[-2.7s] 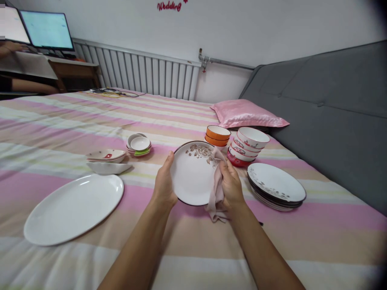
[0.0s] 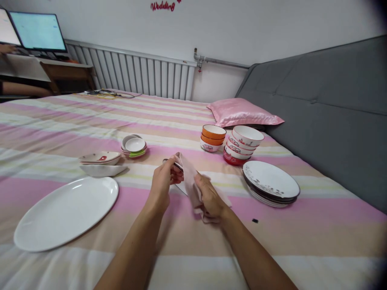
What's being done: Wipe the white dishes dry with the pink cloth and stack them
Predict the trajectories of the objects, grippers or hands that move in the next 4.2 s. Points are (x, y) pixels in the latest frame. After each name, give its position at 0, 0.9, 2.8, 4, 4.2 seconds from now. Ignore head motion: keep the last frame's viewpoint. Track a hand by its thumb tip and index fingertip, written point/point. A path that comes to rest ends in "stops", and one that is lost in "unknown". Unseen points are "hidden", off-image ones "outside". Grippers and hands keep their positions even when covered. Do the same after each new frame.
white floral plate with dark rim: (181, 177) (174, 183) (195, 184) (187, 184) (186, 186)
left hand: (176, 157)/(179, 170) (181, 170)/(171, 164) (198, 194)/(202, 166) (193, 187)/(194, 177) (193, 185)/(196, 173)

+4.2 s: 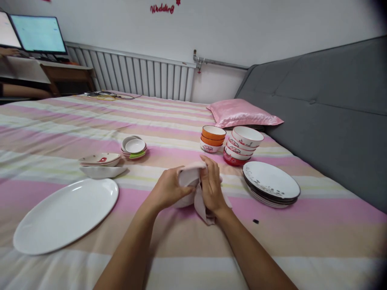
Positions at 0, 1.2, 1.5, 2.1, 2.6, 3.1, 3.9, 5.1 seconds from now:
pink cloth: (201, 193) (204, 199) (203, 200) (204, 199) (198, 194) (202, 198) (206, 203) (202, 206)
left hand: (193, 186)/(196, 174) (189, 178)/(186, 164) (188, 176)/(183, 163) (195, 181)/(192, 165) (190, 185)/(194, 180) (197, 185)/(197, 169) (193, 181)/(191, 167) (188, 184)/(193, 175)
right hand: (205, 170)/(201, 157) (207, 170)/(201, 173) (201, 171)/(198, 161) (206, 167)/(204, 165) (192, 179)/(189, 177) (202, 168)/(202, 164) (208, 173)/(209, 178) (191, 180)/(185, 178)

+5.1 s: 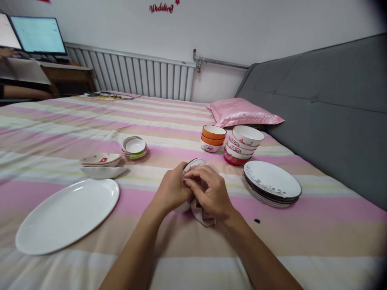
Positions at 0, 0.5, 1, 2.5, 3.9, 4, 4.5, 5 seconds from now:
pink cloth: (203, 206) (208, 201) (208, 203) (209, 200) stops
left hand: (188, 184)/(194, 175) (198, 184)/(195, 166) (197, 179)/(192, 166) (189, 164)/(203, 170) (190, 164)/(203, 169) (194, 166)/(203, 168) (190, 182)/(181, 170) (183, 191)/(178, 179)
right hand: (192, 180)/(186, 177) (208, 165)/(207, 163) (207, 175)/(208, 178) (207, 164)/(204, 163) (211, 162)/(209, 160) (211, 163)/(208, 161) (209, 164)/(207, 164) (211, 166)/(207, 166)

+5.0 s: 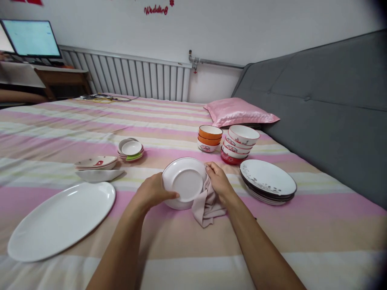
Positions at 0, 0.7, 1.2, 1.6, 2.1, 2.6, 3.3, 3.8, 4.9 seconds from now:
pink cloth: (207, 202) (204, 204) (204, 200) (204, 200) (197, 206) (204, 199) (201, 200) (196, 207) (204, 203)
left hand: (178, 193)/(173, 180) (179, 171)/(172, 159) (189, 187)/(186, 161) (193, 190)/(197, 162) (190, 192)/(193, 162) (193, 191)/(197, 160) (188, 187)/(191, 158) (185, 189)/(188, 158) (188, 189)/(191, 158)
right hand: (206, 167)/(202, 167) (197, 175)/(194, 176) (203, 165)/(202, 163) (205, 163)/(206, 162) (179, 187)/(173, 188) (206, 163)/(205, 159) (198, 167)/(197, 166) (181, 187)/(174, 187) (203, 172)/(202, 172)

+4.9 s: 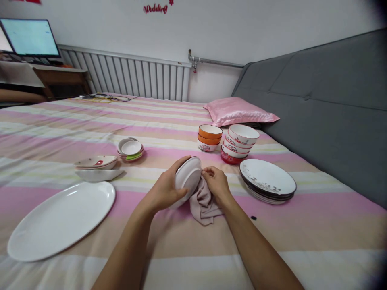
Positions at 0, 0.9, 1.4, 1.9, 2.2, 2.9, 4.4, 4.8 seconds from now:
white floral plate with dark rim: (186, 182) (185, 179) (189, 182) (188, 182) (186, 182) (183, 181) (189, 179) (195, 172)
pink cloth: (204, 202) (195, 207) (203, 199) (204, 200) (203, 201) (202, 202) (202, 199) (209, 196)
left hand: (188, 188)/(191, 157) (184, 189)/(189, 157) (190, 192)/(198, 160) (188, 190)/(193, 158) (186, 187)/(190, 157) (185, 186)/(187, 156) (190, 189)/(186, 153) (189, 185)/(184, 171)
right hand: (203, 171)/(202, 172) (179, 188)/(172, 187) (204, 163)/(202, 161) (204, 166)/(204, 165) (201, 172)/(202, 172) (200, 175)/(200, 176) (198, 168)/(194, 157) (213, 159)/(211, 155)

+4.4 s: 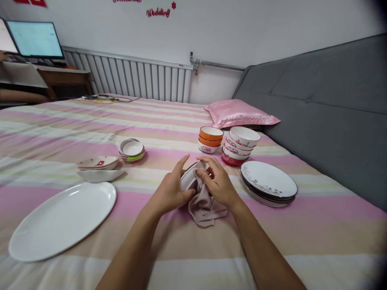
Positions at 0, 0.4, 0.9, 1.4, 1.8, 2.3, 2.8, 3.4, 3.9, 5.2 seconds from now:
white floral plate with dark rim: (190, 180) (197, 173) (198, 170) (182, 180) (186, 181) stops
pink cloth: (204, 201) (210, 198) (211, 197) (203, 204) (211, 196) (206, 199) (202, 196) (200, 204) (205, 196) (203, 201)
left hand: (192, 191)/(188, 155) (190, 186)/(185, 172) (191, 183)/(185, 183) (184, 167)/(181, 166) (191, 170)/(186, 174) (196, 174)/(192, 173) (195, 171)/(194, 171) (205, 203)/(194, 177) (207, 204)/(200, 170) (205, 192)/(195, 169)
right hand: (200, 170)/(196, 159) (215, 160)/(213, 157) (219, 161)/(217, 158) (198, 178)/(196, 178) (220, 160)/(227, 160) (208, 165)/(208, 165) (205, 166)/(200, 161) (189, 183)/(180, 180) (207, 164)/(204, 160) (199, 170)/(196, 169)

